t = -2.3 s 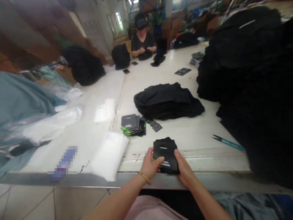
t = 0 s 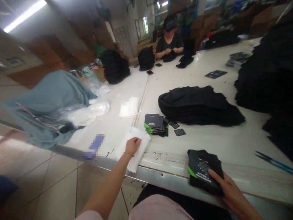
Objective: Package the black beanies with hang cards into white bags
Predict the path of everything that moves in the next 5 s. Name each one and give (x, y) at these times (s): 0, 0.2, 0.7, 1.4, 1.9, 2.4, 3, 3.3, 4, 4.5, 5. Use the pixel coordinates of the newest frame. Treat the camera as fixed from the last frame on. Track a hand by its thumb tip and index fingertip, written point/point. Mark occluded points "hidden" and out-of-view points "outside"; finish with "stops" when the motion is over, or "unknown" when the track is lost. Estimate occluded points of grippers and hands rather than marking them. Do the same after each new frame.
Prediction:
black beanie: (206, 170) (206, 171) (205, 169) (219, 174) (198, 195) (200, 170) hidden hidden hidden hidden hidden
black and green hang card: (201, 171) (202, 171) (201, 169) (226, 164) (192, 190) hidden hidden hidden hidden hidden hidden
small black tag: (203, 166) (203, 166) (203, 165) (228, 162) hidden hidden hidden hidden hidden hidden hidden
white plastic bag: (133, 147) (133, 147) (133, 146) (181, 160) (178, 157) (187, 166) (187, 176) (191, 172) outside hidden hidden
left hand: (140, 140)/(140, 141) (140, 139)/(140, 141) (136, 139)/(137, 138) (179, 181)/(189, 182) (180, 177)/(201, 169) (202, 188)/(204, 167) (202, 152)/(199, 153) (195, 142)/(192, 146) (196, 164)/(193, 160) (188, 140)/(187, 138) (174, 106)/(175, 103)
right hand: (208, 169)/(205, 166) (208, 169)/(204, 166) (210, 170)/(206, 165) (219, 172)/(213, 170) (194, 174)/(189, 167) (200, 164)/(186, 160) (204, 154)/(204, 160) (209, 191)/(210, 196) outside outside (237, 118)/(232, 114)

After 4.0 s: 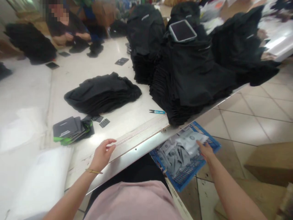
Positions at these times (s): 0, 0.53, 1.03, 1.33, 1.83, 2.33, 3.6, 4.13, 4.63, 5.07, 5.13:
black beanie: (102, 87) (102, 87) (102, 86) (97, 85) (126, 142) (113, 149) (127, 141) (116, 149) (114, 158) (120, 150) (120, 148)
left hand: (115, 146)/(115, 143) (102, 131)/(103, 129) (82, 102)/(84, 99) (69, 101)/(71, 100) (93, 170)/(95, 174) (91, 155)/(92, 152) (116, 132)/(119, 138) (115, 145)/(114, 141) (105, 149)/(106, 144) unknown
right hand: (198, 141)/(200, 141) (187, 127)/(186, 128) (128, 95)/(126, 93) (124, 88)/(122, 86) (156, 125)/(158, 124) (122, 132)/(120, 125) (135, 139)/(133, 141) (126, 148)/(125, 150) (116, 150)/(116, 147) (120, 146)/(122, 142) (119, 144)/(121, 141)

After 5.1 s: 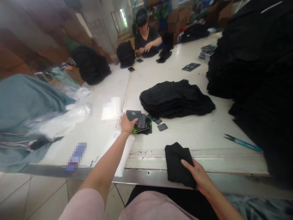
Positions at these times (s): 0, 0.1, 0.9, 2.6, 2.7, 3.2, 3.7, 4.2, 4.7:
black beanie: (179, 164) (179, 162) (175, 157) (179, 165) (178, 164) (178, 160) (185, 168) (175, 173) hidden
black and green hang card: (136, 120) (136, 120) (136, 120) (173, 165) (172, 164) (172, 163) (189, 161) (173, 179) hidden
small black tag: hidden hidden hidden (177, 163) (176, 161) (177, 161) (191, 159) (176, 174) hidden
white plastic bag: (117, 153) (117, 153) (117, 153) (117, 153) (117, 153) (118, 153) (159, 155) (155, 149) (165, 155)
right hand: (181, 160)/(180, 156) (181, 158)/(179, 154) (179, 152)/(177, 149) (180, 161)/(180, 156) (180, 161)/(180, 156) (179, 159)/(181, 155) (188, 166)/(181, 167) (177, 172)/(173, 166) (166, 164)/(161, 161)

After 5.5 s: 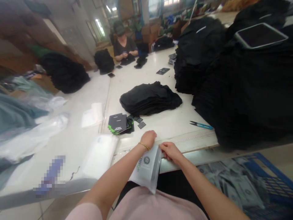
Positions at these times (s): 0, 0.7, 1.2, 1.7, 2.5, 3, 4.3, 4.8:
white plastic bag: (147, 168) (144, 157) (217, 189) hidden hidden hidden hidden hidden
black beanie: (149, 94) (149, 94) (149, 94) (149, 94) (144, 88) (161, 139) (160, 141) (161, 142)
left hand: (154, 133)/(154, 136) (146, 132)/(146, 135) (170, 141)/(167, 134) (147, 135)/(146, 131) (127, 99)/(129, 99) (139, 155)/(133, 158) (148, 147)/(147, 147) (151, 136)/(154, 137)
right hand: (158, 150)/(161, 156) (156, 165)/(158, 171) (229, 185)/(220, 176) (235, 181)/(226, 184) (164, 94)/(162, 91) unknown

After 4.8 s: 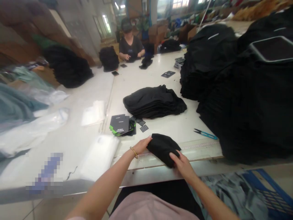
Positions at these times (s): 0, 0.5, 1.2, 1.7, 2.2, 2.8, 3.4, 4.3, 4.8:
black beanie: (164, 149) (163, 153) (146, 160) (150, 154) (155, 152) (161, 149) (150, 163) (142, 177) (155, 184)
black and green hang card: (121, 125) (121, 125) (121, 125) (117, 124) (151, 153) (158, 152) (153, 168) (151, 186) (158, 189)
small black tag: (144, 128) (144, 128) (144, 128) (144, 128) (144, 128) (148, 133) (154, 163) (153, 175) (161, 179)
left hand: (154, 141)/(156, 142) (152, 145)/(145, 141) (141, 144)/(132, 133) (116, 124)/(110, 121) (148, 146)/(143, 139) (147, 138)/(148, 133) (107, 147)/(107, 144) unknown
right hand: (169, 155)/(166, 152) (166, 157)/(166, 157) (152, 157)/(150, 152) (154, 152)/(152, 150) unknown

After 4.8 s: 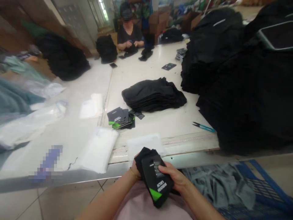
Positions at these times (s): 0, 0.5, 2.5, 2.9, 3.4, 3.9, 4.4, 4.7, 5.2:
black beanie: (153, 172) (158, 166) hidden hidden hidden hidden hidden hidden hidden
black and green hang card: (157, 177) (158, 170) hidden hidden hidden hidden hidden hidden hidden
white plastic bag: hidden (147, 142) (150, 139) (159, 143) (147, 148) (196, 177) hidden hidden hidden
right hand: (162, 164)/(158, 162) (161, 162)/(158, 161) (164, 145)/(163, 143) (163, 137)/(162, 137) (158, 145)/(159, 148) (205, 172)/(199, 165) unknown

